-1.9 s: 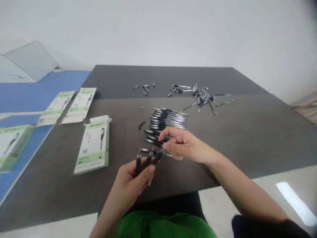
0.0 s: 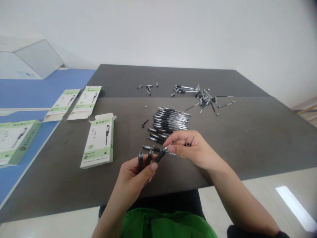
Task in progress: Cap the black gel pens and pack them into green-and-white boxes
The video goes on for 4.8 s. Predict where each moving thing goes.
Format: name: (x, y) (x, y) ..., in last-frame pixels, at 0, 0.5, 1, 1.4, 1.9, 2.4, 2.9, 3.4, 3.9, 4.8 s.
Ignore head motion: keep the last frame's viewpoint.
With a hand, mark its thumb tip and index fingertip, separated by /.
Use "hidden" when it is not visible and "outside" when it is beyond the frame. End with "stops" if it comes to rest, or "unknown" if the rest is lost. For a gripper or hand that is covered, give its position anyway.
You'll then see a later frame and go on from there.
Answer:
bunch of three black gel pens: (150, 159) (150, 159) (148, 158) (143, 154) (148, 156) (151, 160) (152, 162) (152, 162) (149, 163) (147, 164)
left hand: (157, 163)/(159, 159) (157, 163)/(158, 158) (155, 160)/(156, 157) (150, 157)/(151, 153) (155, 160)/(156, 157) (158, 163)/(160, 160) (160, 166)/(162, 166) (160, 165)/(158, 173) (157, 165)/(154, 174) (156, 164)/(149, 180)
right hand: (164, 148)/(161, 147) (162, 150)/(166, 151) (159, 148)/(164, 147) (177, 143)/(177, 143) (174, 138)/(177, 146) (178, 142)/(174, 142) (170, 144)/(160, 152) (172, 150)/(160, 155) (162, 152)/(163, 158) (153, 157)/(155, 155)

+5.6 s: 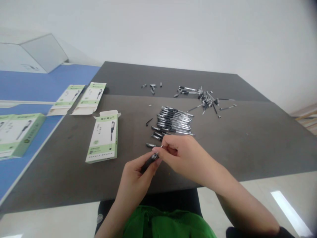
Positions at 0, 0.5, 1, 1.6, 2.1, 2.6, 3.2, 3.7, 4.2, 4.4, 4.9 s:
left hand: (159, 161)/(154, 175) (158, 160)/(151, 175) (161, 163)/(154, 178) (159, 161)/(155, 173) (157, 160)/(161, 152) stops
right hand: (156, 149)/(165, 157) (157, 155)/(154, 148) (160, 155)/(157, 151) (171, 149)/(167, 147) (192, 151)/(174, 155) (190, 144)/(177, 152) (170, 155)/(173, 157) (163, 157)/(163, 156) (159, 161)/(165, 167) (160, 166)/(155, 156) (160, 161)/(162, 165)

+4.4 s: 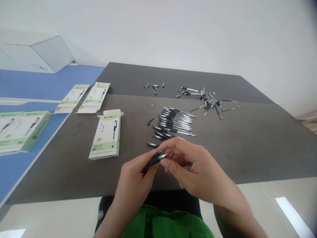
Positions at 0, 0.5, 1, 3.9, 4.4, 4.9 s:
bunch of three black gel pens: (154, 161) (154, 160) (152, 162) hidden hidden (128, 141)
clear pen cap with black clip: (163, 85) (163, 85) (163, 85) (163, 85) (163, 85) (159, 91)
right hand: (160, 164)/(155, 154) (160, 159)/(162, 163) (156, 155)/(164, 161) (171, 79)/(169, 80) (161, 87)/(164, 85) (158, 96)/(160, 100)

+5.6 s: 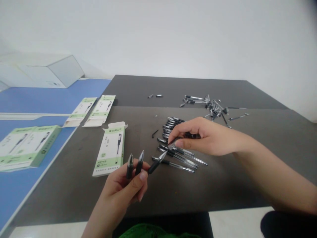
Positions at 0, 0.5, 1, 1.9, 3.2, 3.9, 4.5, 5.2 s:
bunch of three black gel pens: (140, 167) (146, 169) (154, 167) (163, 165) (166, 168) (165, 165) (166, 167) (161, 174)
clear pen cap with black clip: (172, 145) (170, 161) (178, 162) (184, 162) (190, 171) (185, 165) (186, 167) hidden
clear pen cap with black clip: hidden hidden (196, 140) (172, 151) (173, 162) (172, 157) hidden hidden
clear pen cap with black clip: hidden hidden hidden hidden hidden hidden (174, 156) (165, 169)
left hand: (152, 169)/(148, 169) (155, 175)/(156, 175) (159, 172)/(162, 174) (169, 172)/(175, 168) (172, 179)/(168, 198) (167, 176)/(158, 195) (167, 176)/(158, 195) (169, 173)/(160, 192)
right hand: (173, 146)/(168, 149) (168, 166)/(167, 168) (195, 149)/(177, 140) (173, 151)/(173, 146) (177, 163)/(172, 166) (192, 152)/(171, 140) (177, 154)/(167, 160) (169, 164)/(169, 178)

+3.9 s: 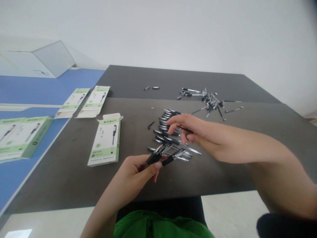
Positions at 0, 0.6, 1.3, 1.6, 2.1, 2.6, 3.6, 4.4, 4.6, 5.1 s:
bunch of three black gel pens: (160, 154) (161, 156) (155, 162) (151, 146) (199, 153) (174, 126) hidden hidden hidden hidden
thin ink refill: (234, 110) (234, 110) (234, 110) (234, 110) (234, 110) (234, 110) (234, 110) (230, 116) (236, 99) (221, 92)
clear pen cap with black clip: hidden (168, 144) (159, 156) hidden hidden hidden hidden hidden hidden hidden
left hand: (162, 164)/(153, 182) (162, 164)/(153, 182) (164, 162)/(154, 179) (151, 157)/(152, 164) (166, 177)/(171, 155) (148, 160)/(153, 155) (169, 148)/(167, 131) (166, 149)/(170, 134) (173, 139)/(177, 126) (184, 116)/(181, 118)
right hand: (186, 140)/(166, 129) (171, 141)/(161, 148) (163, 152)/(163, 164) (163, 146)/(155, 135) (175, 156)/(176, 161) (182, 135)/(176, 128) (169, 144)/(167, 127) (236, 117)/(232, 118) (241, 104)/(235, 102) (214, 95)/(214, 97)

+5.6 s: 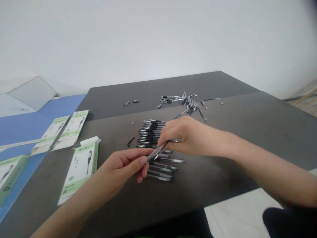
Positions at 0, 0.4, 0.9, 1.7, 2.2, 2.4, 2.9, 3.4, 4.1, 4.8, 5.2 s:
clear pen barrel with black grip: (156, 153) (141, 159) (145, 166) (151, 167) (156, 169) (157, 169) (131, 161) (148, 165) (157, 177) (151, 179) (153, 188)
thin ink refill: (164, 147) (193, 119) (201, 142) (212, 141) (188, 151) (163, 164) hidden hidden hidden hidden hidden
small silver pen tip cone: hidden hidden hidden hidden hidden hidden (211, 104) (196, 109) (171, 161) (166, 169) (167, 175)
left hand: (150, 157)/(155, 157) (130, 174)/(134, 170) (132, 179)/(137, 175) (137, 181)/(142, 177) (144, 182)/(149, 182) (147, 174)/(153, 180) (134, 172)/(136, 177) (144, 174)/(146, 182) (149, 185)/(155, 189) (139, 177)/(141, 174) (146, 182)/(157, 188)
right hand: (162, 145)/(162, 156) (208, 89)/(187, 122) (211, 118)/(190, 145) (229, 123)/(197, 147) (173, 146)/(163, 160) (165, 151)/(152, 142) (211, 106)/(210, 106) (197, 109)/(195, 112) (170, 163)/(174, 164) (160, 177)/(168, 168) (163, 175)/(171, 177)

